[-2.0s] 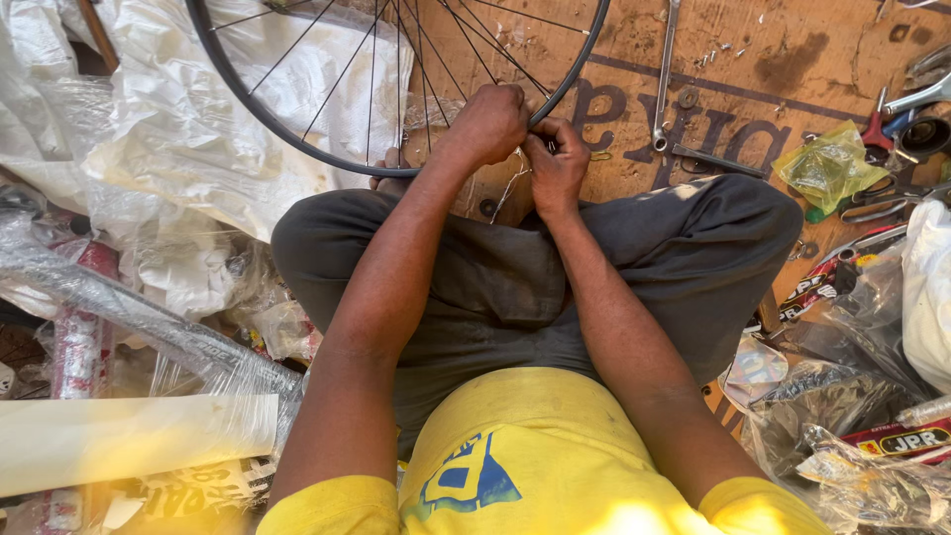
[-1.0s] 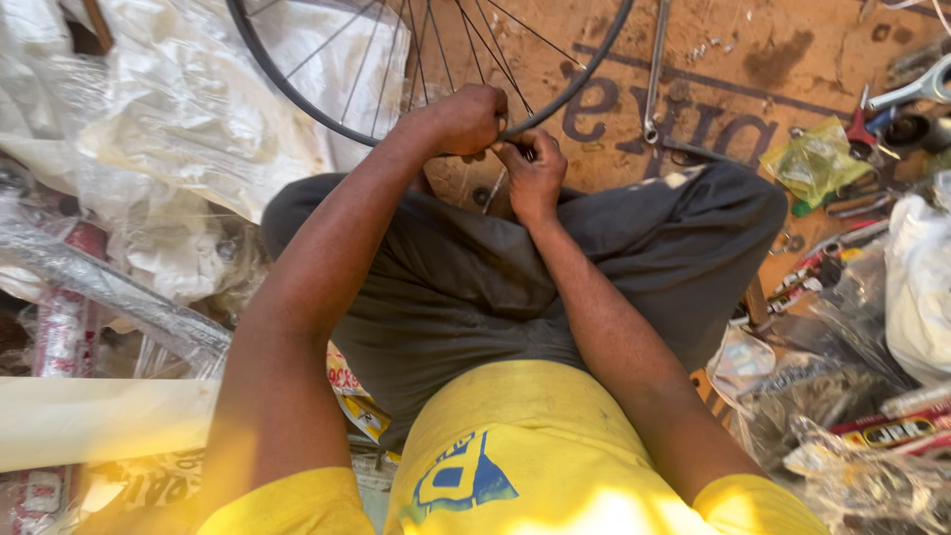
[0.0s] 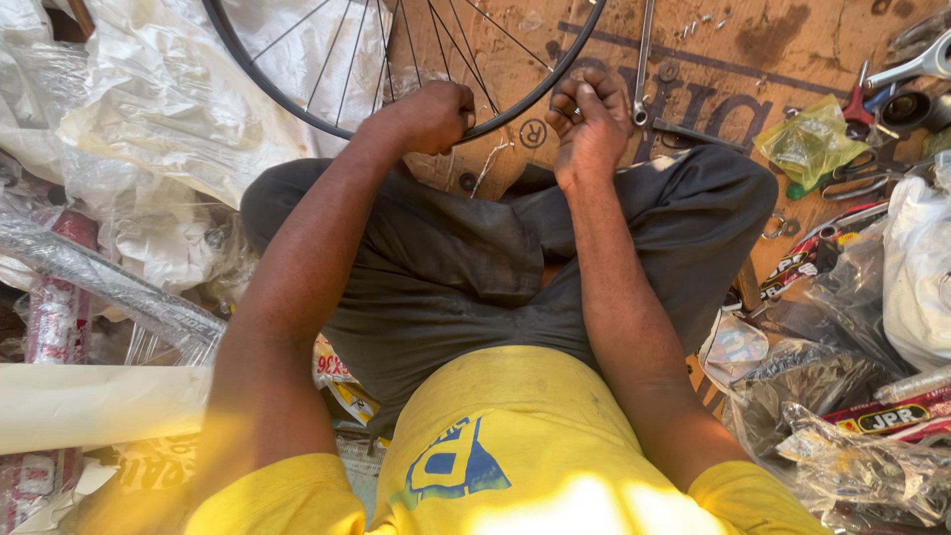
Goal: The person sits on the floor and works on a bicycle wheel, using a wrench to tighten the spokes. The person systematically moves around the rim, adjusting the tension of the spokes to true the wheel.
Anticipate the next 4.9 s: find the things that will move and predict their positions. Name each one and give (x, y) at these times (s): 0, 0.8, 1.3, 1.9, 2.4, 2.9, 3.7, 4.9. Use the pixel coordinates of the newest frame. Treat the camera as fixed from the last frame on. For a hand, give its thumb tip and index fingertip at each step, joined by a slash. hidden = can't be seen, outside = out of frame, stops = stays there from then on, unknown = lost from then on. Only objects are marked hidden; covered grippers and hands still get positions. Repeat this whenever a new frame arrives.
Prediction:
handful of small metal spoke nipples: (578, 114) hidden hidden (558, 123) (553, 126) hidden hidden hidden
left hand: (468, 119)/(469, 121) (522, 88)/(520, 80) (523, 78)/(524, 90) (526, 80)/(527, 88) (529, 79)/(527, 87) (524, 82)/(525, 93) (531, 79)/(530, 88) (531, 97)/(523, 95)
right hand: (588, 88)/(589, 76) (570, 88)/(571, 79) (552, 99)/(552, 92) (533, 113)/(538, 111) (528, 114)/(534, 112) (538, 111)/(547, 105) (540, 109)/(542, 113) (534, 115)/(535, 109)

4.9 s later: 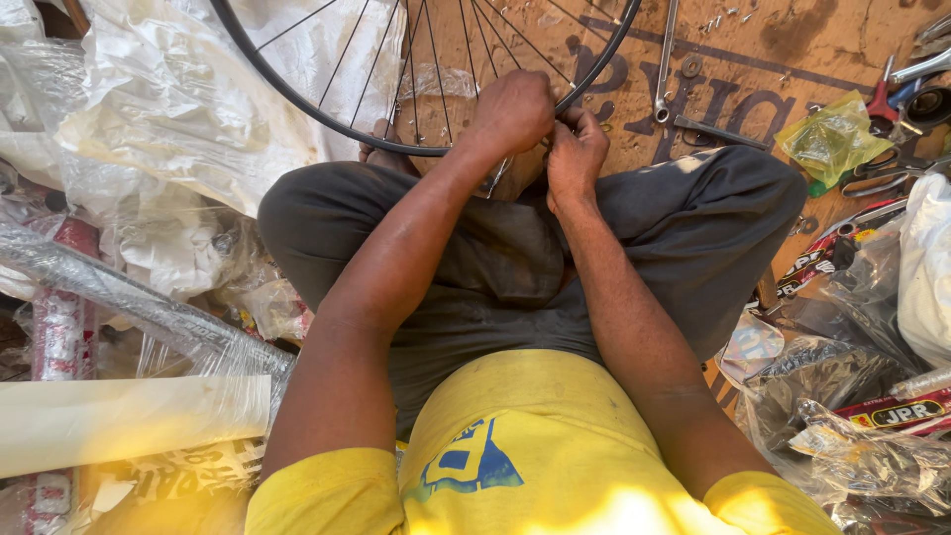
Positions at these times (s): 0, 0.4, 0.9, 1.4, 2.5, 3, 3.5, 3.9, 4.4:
black spoked bicycle wheel: (425, 45) (427, 44) (466, 49) (478, 43) (452, 37) (443, 11) (437, 15) (432, 30) (432, 39)
handful of small metal spoke nipples: hidden hidden hidden hidden hidden hidden hidden (605, 106) (566, 136)
left hand: (547, 99)/(537, 97) (556, 92)/(547, 96) (507, 157)/(496, 142) (519, 119)/(505, 122) (496, 102)/(477, 96) (514, 9)/outside outside (532, 17)/(519, 6) (541, 88)/(532, 82)
right hand: (551, 118)/(551, 112) (550, 121)/(552, 115) (512, 153)/(508, 149) (520, 156)/(522, 156) (564, 41)/(568, 43) unknown

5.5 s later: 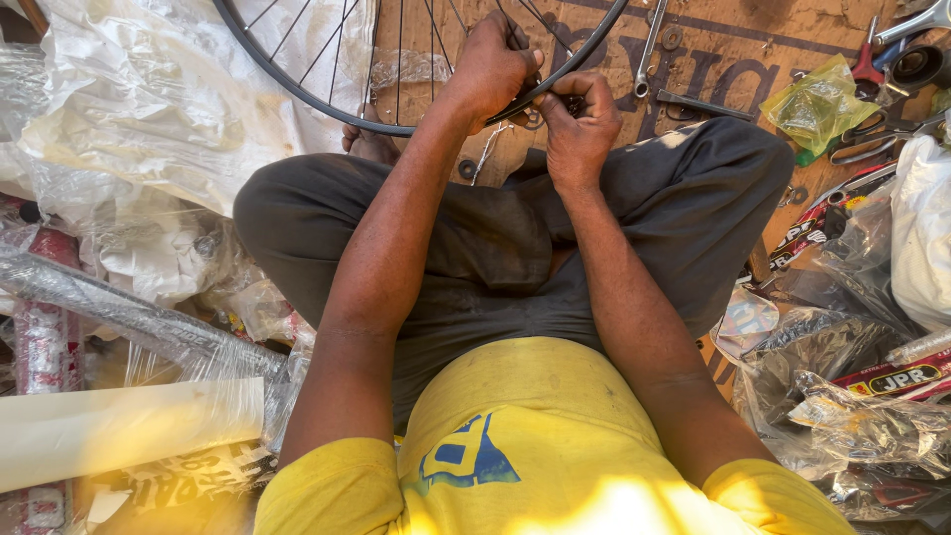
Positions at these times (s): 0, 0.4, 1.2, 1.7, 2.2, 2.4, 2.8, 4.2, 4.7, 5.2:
black spoked bicycle wheel: (419, 39) (414, 31) (415, 24) (417, 22) (410, 32) (412, 40) (399, 57) (408, 27) (421, 27) (428, 21)
handful of small metal spoke nipples: (578, 107) hidden hidden hidden (610, 76) (607, 69) hidden hidden hidden hidden
left hand: (537, 49)/(522, 49) (537, 65)/(531, 59) (548, 52)/(524, 67) (539, 63)/(534, 73) (527, 81)/(504, 96) (474, 124)/(466, 121) (480, 116)/(477, 109) (528, 88)/(517, 91) (520, 90)/(511, 96) (529, 88)/(522, 98)
right hand: (541, 90)/(555, 91) (537, 86)/(555, 81) (545, 88)/(553, 81) (579, 75)/(584, 62) (634, 48)/(623, 38) (624, 54)/(615, 36) (577, 56)/(576, 41) unknown

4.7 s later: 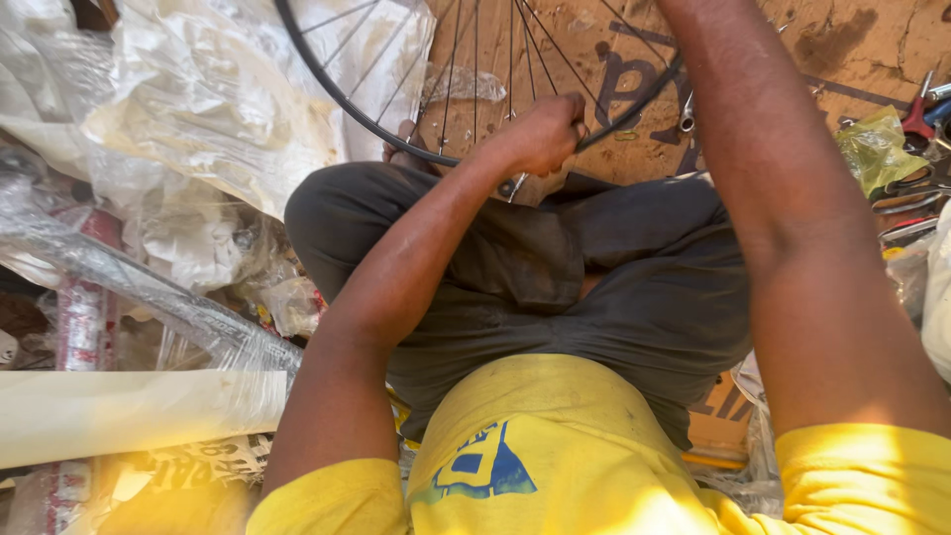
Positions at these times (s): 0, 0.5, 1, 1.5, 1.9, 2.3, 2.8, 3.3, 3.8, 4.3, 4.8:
black spoked bicycle wheel: (490, 52) (501, 49) (504, 61) (496, 85) (497, 74) (496, 68) (498, 63) (496, 66) (496, 68) (494, 78) (496, 77)
left hand: (582, 123)/(571, 127) (593, 125)/(584, 133) stops

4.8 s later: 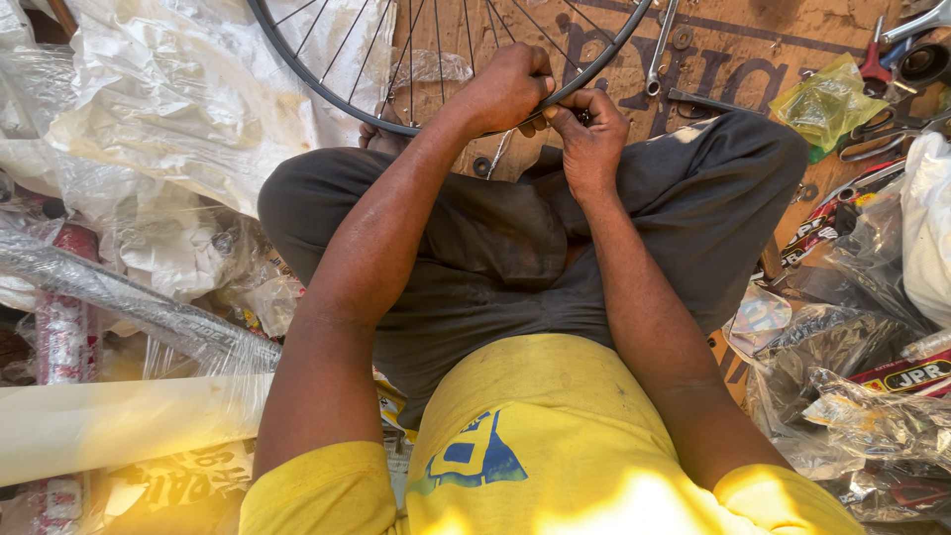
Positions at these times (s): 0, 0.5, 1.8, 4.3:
black spoked bicycle wheel: (449, 39) (450, 39) (454, 48) outside
left hand: (549, 77)/(546, 88) (549, 76)/(549, 86) (563, 68)/(546, 72) outside
right hand: (550, 106)/(557, 103) (549, 107)/(555, 106) (557, 98)/(563, 95) (472, 40)/(472, 55)

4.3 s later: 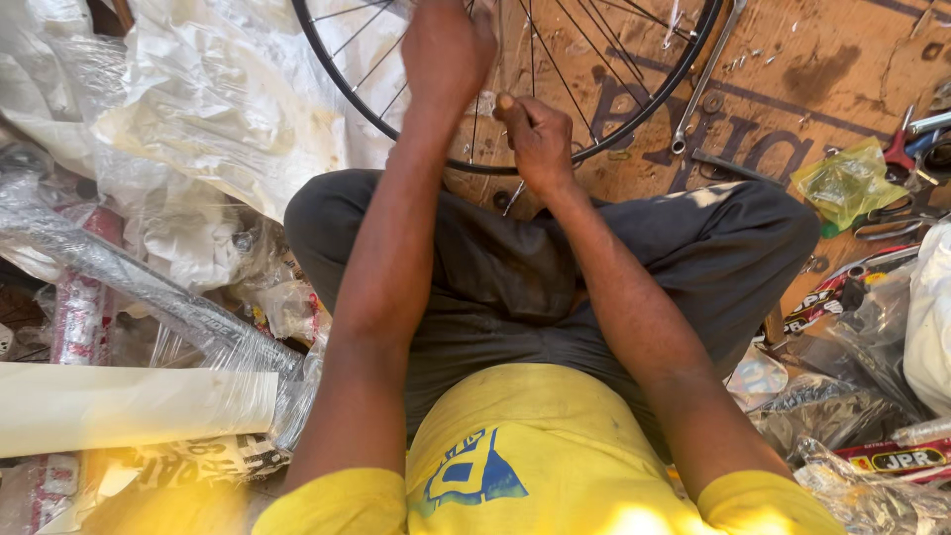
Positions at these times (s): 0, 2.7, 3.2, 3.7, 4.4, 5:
black spoked bicycle wheel: (505, 52) (482, 55) (487, 59) (480, 56) (474, 62) (475, 63)
left hand: (480, 16)/(467, 18) outside/(525, 1) (506, 109)/(502, 104) (560, 116)/(547, 102) (575, 101)/(558, 93) (574, 103)/(560, 94)

